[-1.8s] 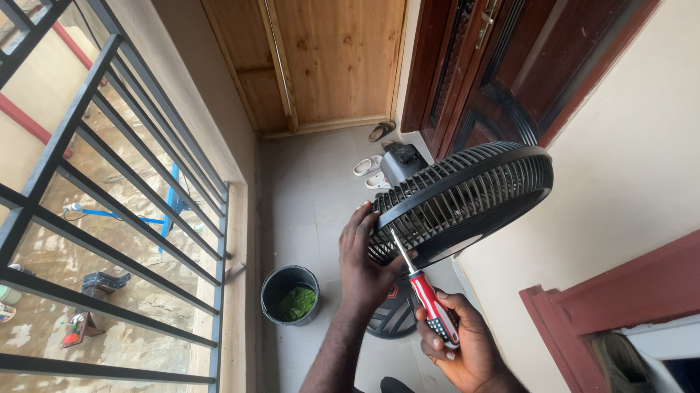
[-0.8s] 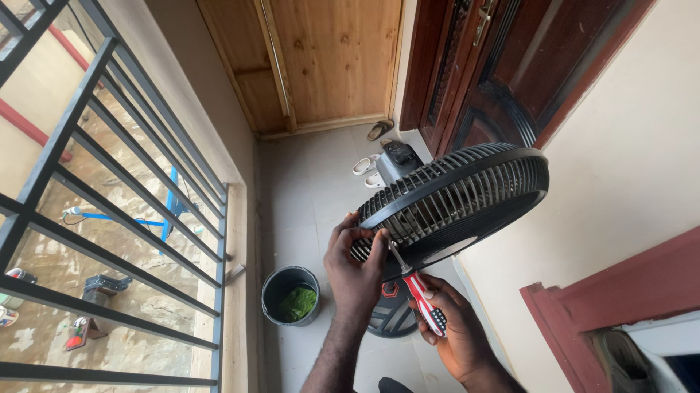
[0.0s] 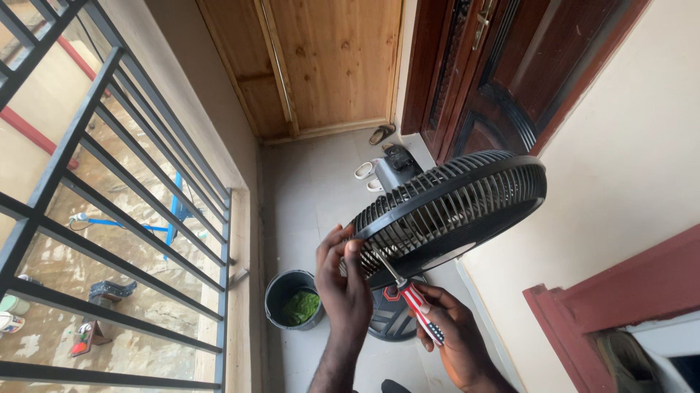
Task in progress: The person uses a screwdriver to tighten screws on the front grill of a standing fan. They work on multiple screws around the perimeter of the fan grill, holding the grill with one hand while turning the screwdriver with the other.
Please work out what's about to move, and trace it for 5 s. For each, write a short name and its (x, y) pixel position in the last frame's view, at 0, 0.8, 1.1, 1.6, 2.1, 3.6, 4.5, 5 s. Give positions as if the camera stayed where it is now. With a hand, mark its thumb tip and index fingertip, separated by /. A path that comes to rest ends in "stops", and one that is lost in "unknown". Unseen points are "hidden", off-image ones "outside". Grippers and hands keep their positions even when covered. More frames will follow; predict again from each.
red and white flag-pattern screwdriver: (413, 299) (548, 370) outside outside outside outside hidden hidden
black standing fan: (446, 216) (431, 215) stops
left hand: (351, 243)/(360, 245) (476, 343)/(487, 340) outside outside outside outside unknown
right hand: (425, 302)/(412, 288) (504, 364)/(523, 356) outside outside outside outside unknown

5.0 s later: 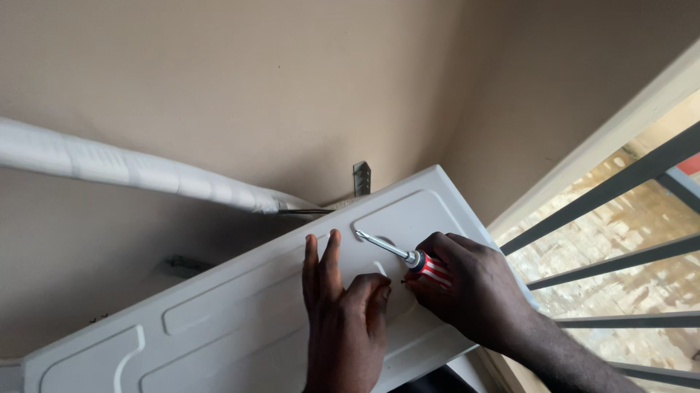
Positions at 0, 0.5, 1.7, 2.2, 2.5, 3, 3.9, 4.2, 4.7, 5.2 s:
red and white flag-pattern screwdriver: (424, 265) (438, 249) hidden hidden hidden outside outside outside outside outside
small dark screw: (404, 282) (413, 281) (421, 260) (421, 260) hidden hidden hidden hidden hidden hidden
small dark screw: hidden (399, 283) (415, 274) (415, 274) hidden hidden hidden hidden hidden hidden
left hand: (383, 288)/(383, 281) (387, 284)/(392, 271) (424, 384)/(411, 354) outside outside outside unknown
right hand: (414, 288)/(426, 262) (426, 275)/(442, 256) outside/(476, 354) outside outside outside outside outside outside outside

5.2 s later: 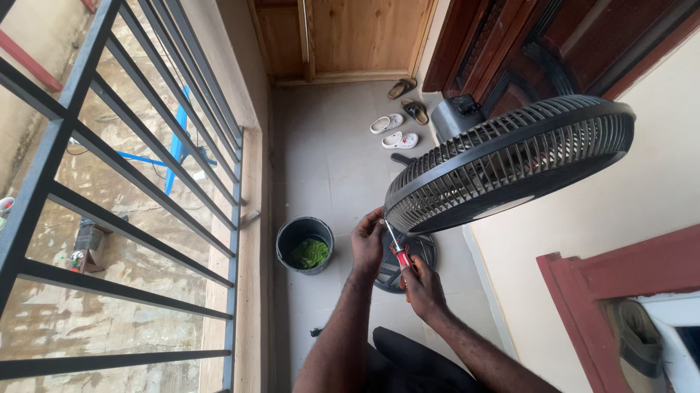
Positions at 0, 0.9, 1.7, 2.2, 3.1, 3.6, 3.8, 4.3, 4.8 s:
red and white flag-pattern screwdriver: (401, 258) (403, 258) (403, 257) (403, 257) (405, 257) (404, 258) (409, 258) (393, 245) (389, 249)
left hand: (383, 222)/(385, 210) (382, 221)/(385, 210) (381, 220)/(384, 210) (383, 219)/(385, 208) (382, 219)/(385, 209) (384, 219)/(387, 209) (388, 220)/(390, 209) (388, 224)/(394, 231) (381, 223)/(390, 230)
right hand: (405, 266)/(402, 264) (406, 266)/(403, 264) (405, 265)/(404, 261) (406, 265)/(404, 262) (405, 265)/(406, 261) (401, 265)/(403, 261) (402, 267)/(411, 254) (398, 263)/(397, 248) (383, 274)/(389, 258)

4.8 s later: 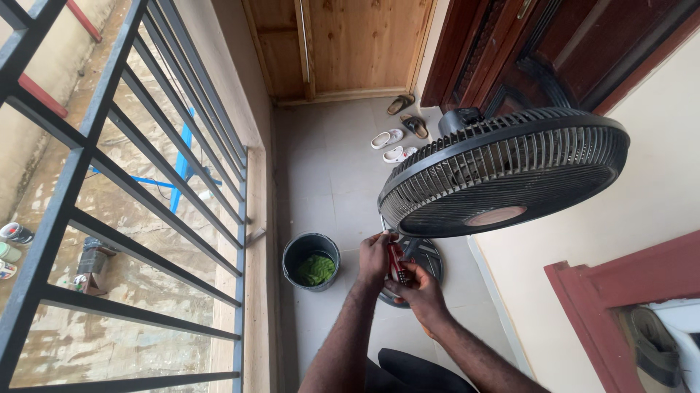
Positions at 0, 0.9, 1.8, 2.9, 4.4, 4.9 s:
red and white flag-pattern screwdriver: (395, 257) (409, 262) (410, 263) (407, 258) (407, 264) (403, 266)
black standing fan: (503, 174) (529, 178) (507, 173) (504, 169) stops
left hand: (386, 231)/(396, 238) (399, 207)/(399, 201) (393, 205)/(389, 204) stops
right hand: (390, 281)/(395, 266) (405, 274)/(408, 273) (425, 265)/(413, 260) (411, 268)/(411, 260) (421, 265)/(401, 270) (413, 269)/(400, 268)

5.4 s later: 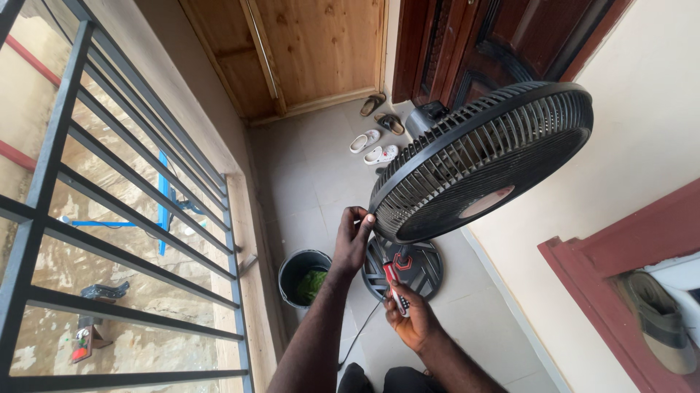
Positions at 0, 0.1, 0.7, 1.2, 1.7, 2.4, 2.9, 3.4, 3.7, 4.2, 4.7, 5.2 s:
left hand: (371, 217)/(369, 217) (372, 217)/(369, 217) (369, 218)/(367, 219) (370, 219)/(366, 219) (368, 218)/(366, 219) (367, 218)/(365, 219) (370, 219)/(367, 220) (367, 219)/(364, 220) (367, 219)/(365, 220) (366, 221)/(361, 221) (356, 239)/(363, 240) (364, 237)/(369, 240)
right hand: (399, 281)/(390, 284) (402, 280)/(384, 286) (397, 280)/(393, 277) (398, 281)/(388, 285) (398, 278)/(384, 277) (398, 281)/(385, 277) (400, 283)/(393, 280) (402, 280)/(396, 274) (399, 282)/(396, 271) stops

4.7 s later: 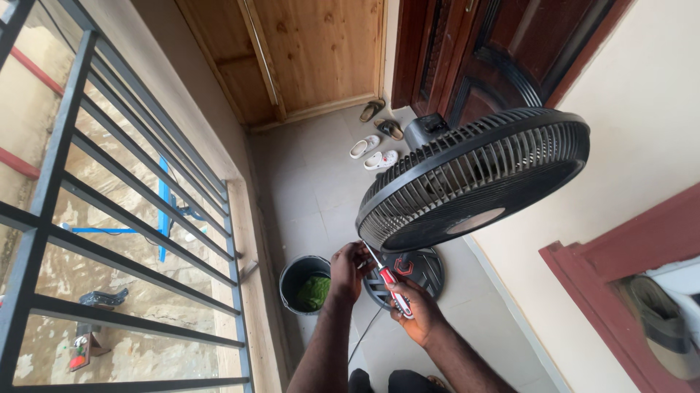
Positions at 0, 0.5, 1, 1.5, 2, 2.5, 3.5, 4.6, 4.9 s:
red and white flag-pattern screwdriver: (389, 282) (396, 286) (398, 325) (329, 354) outside outside hidden hidden hidden
left hand: (357, 247)/(365, 248) (365, 244)/(370, 248) (328, 286)/(343, 292) outside outside outside unknown
right hand: (392, 287)/(389, 279) (396, 292)/(393, 279) (405, 330)/(393, 321) (311, 375)/(302, 369) outside outside unknown

